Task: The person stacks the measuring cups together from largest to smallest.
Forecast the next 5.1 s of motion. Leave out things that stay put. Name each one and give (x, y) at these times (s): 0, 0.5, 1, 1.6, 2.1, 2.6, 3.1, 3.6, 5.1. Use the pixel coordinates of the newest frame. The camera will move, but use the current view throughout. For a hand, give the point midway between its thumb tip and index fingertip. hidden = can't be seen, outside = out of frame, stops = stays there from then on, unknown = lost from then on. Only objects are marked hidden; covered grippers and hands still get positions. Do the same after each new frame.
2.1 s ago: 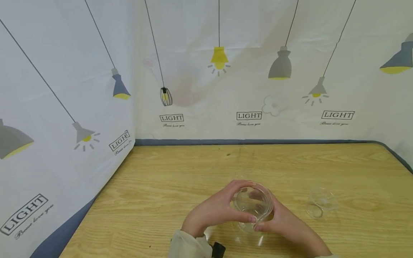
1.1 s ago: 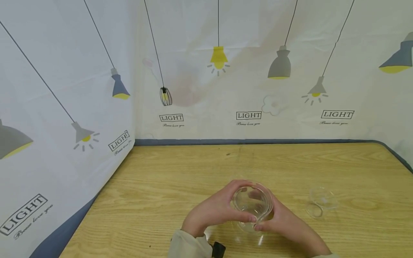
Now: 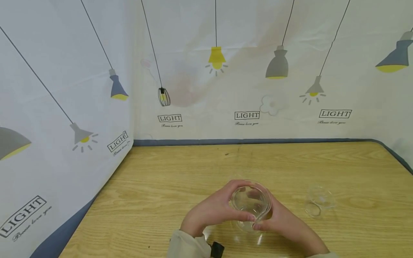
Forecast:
left hand: (251, 196) (251, 193) (250, 187) (249, 190) (248, 190) (245, 183) (248, 190) (248, 196) (250, 196)

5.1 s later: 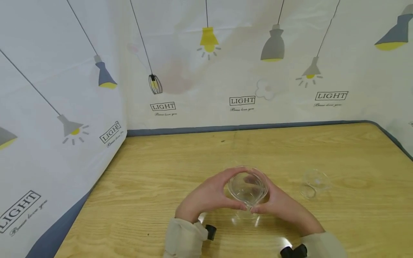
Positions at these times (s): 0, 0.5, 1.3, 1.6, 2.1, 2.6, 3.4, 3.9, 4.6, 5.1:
stack of nested clear measuring cups: (248, 191) (249, 191) (259, 188) (262, 186) (265, 183) stops
left hand: (245, 185) (238, 180) (228, 178) (225, 183) (241, 186) (255, 184) (259, 179) stops
right hand: (248, 186) (249, 186) (258, 183) (261, 181) (263, 180) (264, 179) (263, 179) (263, 178) (275, 174) (297, 161)

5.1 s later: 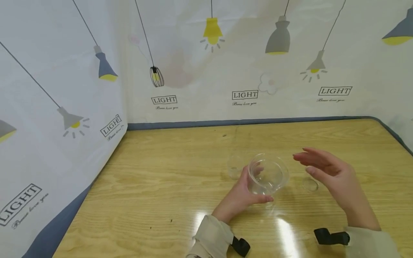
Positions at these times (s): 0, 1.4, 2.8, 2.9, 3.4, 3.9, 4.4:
small clear measuring cup: (316, 177) (318, 177) (317, 178) (316, 178) (314, 176) (314, 170) (314, 162)
right hand: (301, 157) (314, 168) (313, 171) (313, 171) (310, 169) (310, 162) (310, 157)

